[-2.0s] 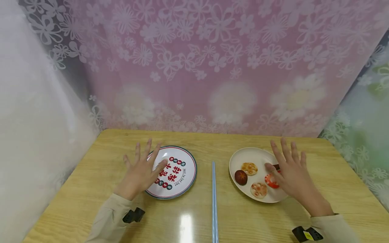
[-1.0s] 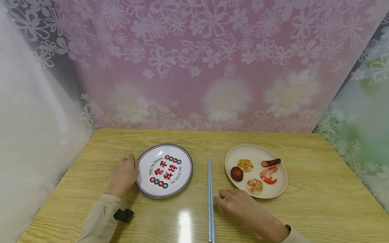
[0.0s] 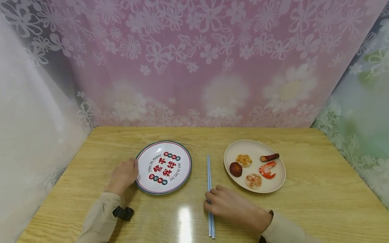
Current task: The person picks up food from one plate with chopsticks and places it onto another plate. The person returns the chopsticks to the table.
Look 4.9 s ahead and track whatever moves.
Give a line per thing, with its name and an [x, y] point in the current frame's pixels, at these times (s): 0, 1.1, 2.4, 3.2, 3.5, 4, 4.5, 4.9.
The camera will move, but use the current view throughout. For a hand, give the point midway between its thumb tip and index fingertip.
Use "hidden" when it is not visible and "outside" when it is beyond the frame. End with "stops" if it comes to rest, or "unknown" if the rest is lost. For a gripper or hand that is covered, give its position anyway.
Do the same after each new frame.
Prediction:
pair of light blue chopsticks: [210, 194] [208, 201] [240, 173] [290, 155] [291, 155] [293, 154] [291, 154] [289, 153]
right hand: [215, 205] [205, 211] [231, 170] [279, 153] [281, 152] stops

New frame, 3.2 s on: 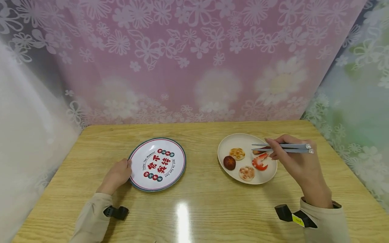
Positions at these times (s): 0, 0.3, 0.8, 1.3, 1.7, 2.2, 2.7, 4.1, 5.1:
pair of light blue chopsticks: [281, 148] [283, 147] [284, 147] [282, 146] [280, 146] [279, 145] [278, 145] [271, 146] [266, 146]
dark red-brown sausage piece: [261, 151] [261, 151] [261, 151] [262, 149] [260, 148] [256, 147] [255, 142] [245, 139] [239, 139]
right hand: [271, 146] [273, 145] [277, 145] [277, 144] [275, 143] [275, 142] [276, 141] [268, 141] [263, 141]

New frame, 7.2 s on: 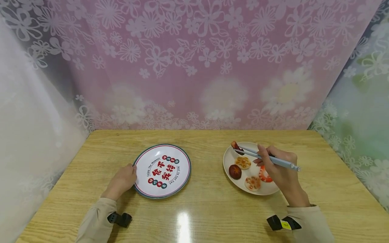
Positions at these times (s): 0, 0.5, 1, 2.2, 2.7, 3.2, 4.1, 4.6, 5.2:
pair of light blue chopsticks: [266, 157] [265, 157] [263, 158] [255, 157] [247, 157] [241, 157] [239, 159] [235, 160] [230, 161]
dark red-brown sausage piece: [238, 148] [236, 148] [232, 148] [224, 148] [216, 148] [211, 149] [209, 151] [206, 153] [201, 155]
right hand: [261, 152] [260, 152] [258, 152] [251, 152] [241, 152] [237, 154] [234, 155] [231, 158] [224, 159]

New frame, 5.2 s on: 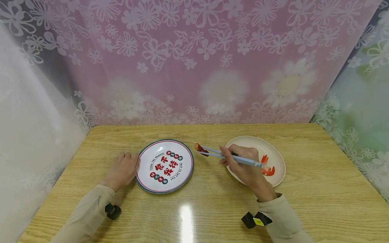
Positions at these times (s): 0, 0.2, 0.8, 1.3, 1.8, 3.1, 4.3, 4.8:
pair of light blue chopsticks: [230, 157] [229, 157] [217, 161] [205, 169] [199, 174] [229, 169] [315, 178] [315, 188]
dark red-brown sausage piece: [202, 150] [201, 150] [189, 155] [180, 162] [176, 165] stops
right hand: [224, 155] [223, 155] [211, 160] [199, 169] [194, 176] [224, 168] [311, 170] [316, 177]

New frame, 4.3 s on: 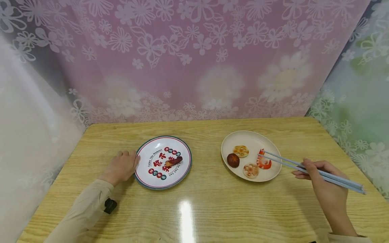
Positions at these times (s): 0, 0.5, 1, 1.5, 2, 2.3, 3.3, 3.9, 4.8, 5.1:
pair of light blue chopsticks: [310, 171] [310, 180] [302, 181] [304, 175] [302, 172] [307, 172] [301, 166] [294, 161] [287, 158] [281, 156]
red and white shrimp: [262, 161] [262, 161] [264, 157] [263, 155] [263, 151] [264, 149] [256, 143] [249, 141] [242, 139] [238, 139]
right hand: [306, 163] [311, 170] [304, 173] [305, 166] [308, 162] [315, 162] [310, 156] [302, 153] [296, 151] [291, 149]

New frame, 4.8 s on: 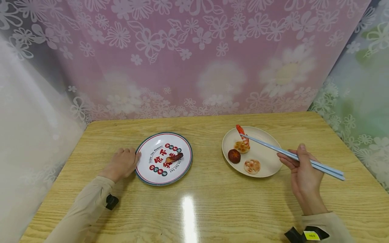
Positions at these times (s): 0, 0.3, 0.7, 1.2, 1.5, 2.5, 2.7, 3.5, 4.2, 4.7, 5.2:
pair of light blue chopsticks: [289, 155] [283, 153] [272, 149] [257, 148] [249, 147] [234, 146] [231, 146] [216, 145] [204, 148] [206, 149] [217, 148]
red and white shrimp: [243, 136] [238, 135] [228, 133] [214, 135] [209, 136] [195, 137] [193, 138] [181, 141] [172, 147] stops
right hand: [298, 146] [293, 145] [282, 142] [266, 140] [259, 140] [244, 139] [240, 138] [224, 137] [209, 142] [211, 143] [221, 143]

